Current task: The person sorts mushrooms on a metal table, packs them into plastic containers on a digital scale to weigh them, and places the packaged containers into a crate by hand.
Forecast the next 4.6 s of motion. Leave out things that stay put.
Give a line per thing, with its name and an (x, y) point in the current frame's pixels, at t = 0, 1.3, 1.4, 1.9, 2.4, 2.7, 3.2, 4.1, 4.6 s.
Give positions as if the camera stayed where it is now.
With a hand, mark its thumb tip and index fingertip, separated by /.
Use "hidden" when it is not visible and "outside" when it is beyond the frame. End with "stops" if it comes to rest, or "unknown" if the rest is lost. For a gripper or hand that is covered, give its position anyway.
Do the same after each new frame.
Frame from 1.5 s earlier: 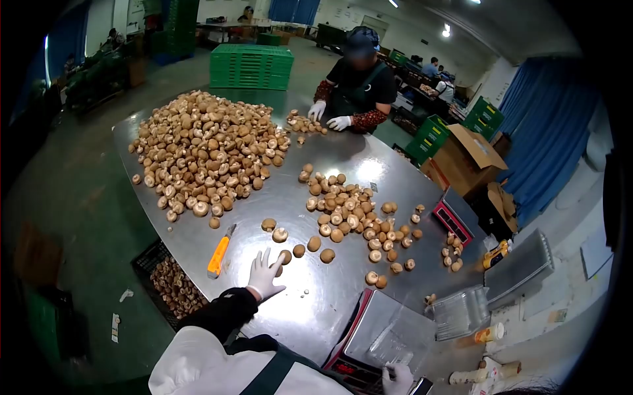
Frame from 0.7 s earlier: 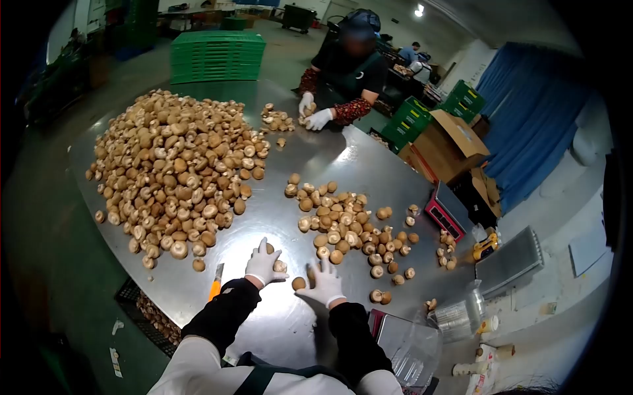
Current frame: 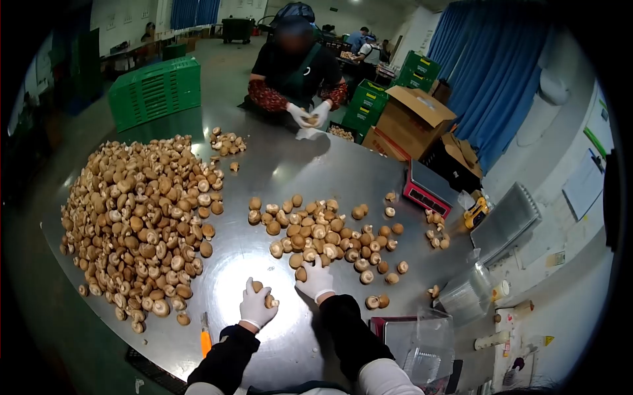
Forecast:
handful of brown mushrooms: (263, 294) (433, 374) (433, 377) (430, 379) (430, 379) (430, 379) (430, 379) hidden hidden
handful of brown mushrooms: (306, 271) (447, 366) (446, 367) (442, 367) (442, 367) (442, 367) (442, 367) hidden hidden
handful of brown mushrooms: hidden hidden hidden (311, 260) (297, 247) (292, 250) (338, 311) (426, 367) (426, 367)
handful of brown mushrooms: hidden hidden hidden (341, 259) (321, 242) (314, 257) (358, 365) (441, 373) (441, 373)
left hand: (276, 304)/(270, 292) (427, 381)/(445, 359) (427, 382)/(447, 358) (317, 301)/(312, 271) (300, 263)/(306, 240) (296, 266)/(301, 246) (343, 306)/(342, 285) (425, 365)/(427, 337) (327, 370)/(340, 373)
right hand: (300, 281)/(304, 264) (441, 366)/(456, 354) (444, 367)/(458, 354) (327, 311)/(337, 294) (304, 262)/(312, 240) (309, 265)/(314, 253) (364, 361)/(354, 351) (460, 380)/(480, 360) (337, 390)/(345, 371)

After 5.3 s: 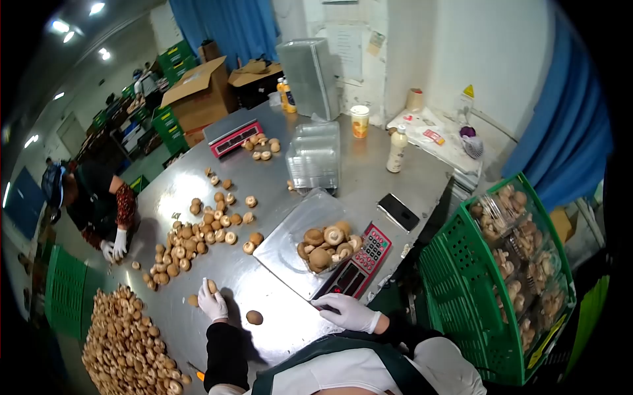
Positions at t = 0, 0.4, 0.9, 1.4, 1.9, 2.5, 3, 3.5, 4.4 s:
clear plastic clamshell container: (326, 237) (326, 237) (326, 237) (324, 233) (324, 242) (378, 289) (497, 283) (514, 256) (509, 259)
left hand: (216, 291)/(206, 278) (299, 235)/(304, 214) (321, 213)/(323, 201) (298, 276)/(299, 275) (302, 279)/(299, 274) (350, 277)/(348, 258) (418, 342)/(440, 300) (402, 316)/(409, 288) (378, 312)/(385, 295)
right hand: (321, 314)/(315, 303) (364, 273)/(360, 264) (389, 238)/(386, 232) (344, 192)/(334, 190) (359, 244)/(356, 242) (422, 273)/(421, 270) (528, 282)/(516, 267) (525, 257)/(533, 241) (520, 263)/(528, 249)

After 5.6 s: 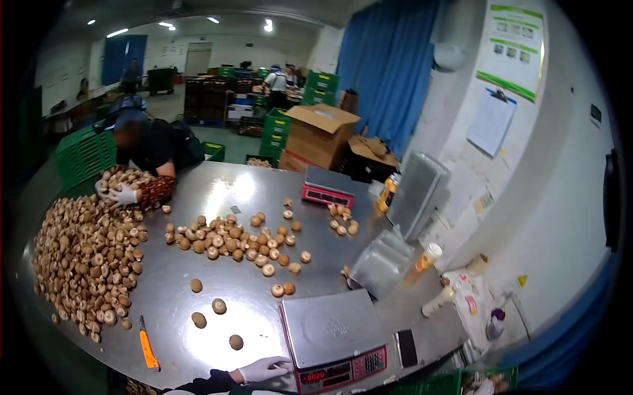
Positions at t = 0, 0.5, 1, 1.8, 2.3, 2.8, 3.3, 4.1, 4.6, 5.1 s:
clear plastic clamshell container: hidden hidden (373, 266) (333, 331) (340, 321) stops
brown mushroom: (235, 342) (235, 342) (235, 342) (235, 342) (235, 342) (235, 342) (235, 342) (220, 349) (219, 336) hidden
handful of brown mushrooms: (209, 313) (209, 313) (209, 313) (209, 313) (209, 313) (208, 312) (220, 305) (116, 374) (135, 340) hidden
left hand: (286, 370)/(291, 362) (269, 362)/(270, 356) (247, 372)/(245, 365) (246, 358)/(239, 340) (232, 351)/(231, 345) (210, 322)/(193, 300) (222, 308)/(222, 300) (101, 367)/(113, 369) (123, 325)/(127, 318) (204, 294)/(203, 276)
right hand: (470, 391)/(478, 383) (443, 353)/(445, 354) (379, 266)/(381, 265) (351, 350)/(349, 346) (239, 354)/(232, 349) (252, 289)/(263, 280) (247, 289)/(253, 289) (209, 350)/(208, 336) (208, 326)/(198, 326) (236, 323)/(237, 312)

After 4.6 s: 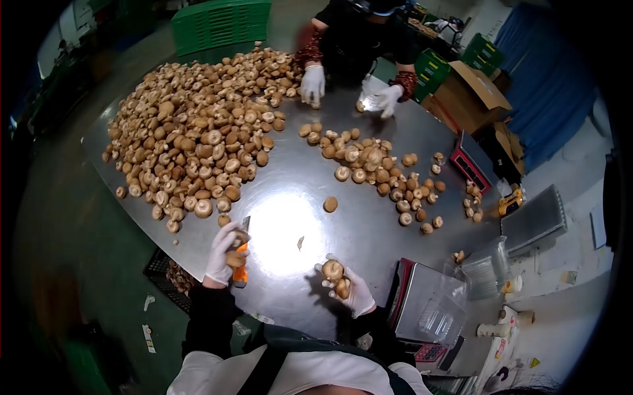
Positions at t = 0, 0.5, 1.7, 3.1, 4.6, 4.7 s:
handful of brown mushrooms: hidden (358, 167) (347, 209) (454, 317) (439, 320) (439, 320)
handful of brown mushrooms: hidden hidden hidden hidden (375, 185) (377, 199)
left hand: (232, 234)/(239, 225) (336, 218)/(344, 198) (350, 205)/(350, 201) (458, 331)/(471, 317) (347, 210)/(352, 200) (347, 212)/(355, 202)
right hand: (344, 267)/(327, 260) (359, 264)/(365, 253) (349, 219)/(367, 191) (461, 321)/(467, 313) (370, 194)/(369, 186) (372, 198)/(373, 195)

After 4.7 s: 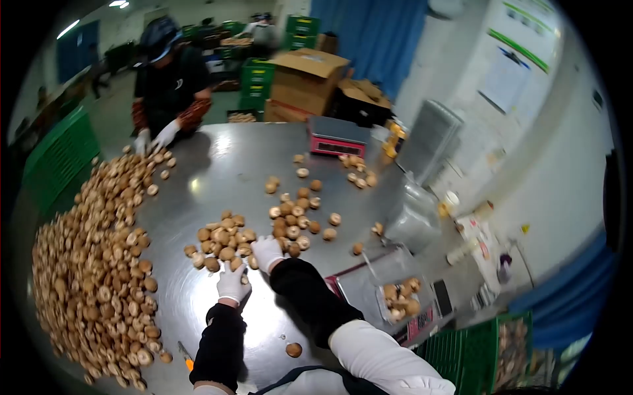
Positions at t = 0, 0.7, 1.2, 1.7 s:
handful of brown mushrooms: (258, 255) (440, 294) (459, 298) (459, 298)
brown mushroom: (240, 272) (338, 295) (413, 291) (413, 301)
left hand: (245, 281)/(245, 268) (348, 298)/(339, 280) (421, 295)/(415, 269) (410, 289)/(407, 270)
right hand: (258, 251)/(257, 247) (422, 294)/(427, 283) (448, 300)/(447, 291) (444, 294)/(444, 284)

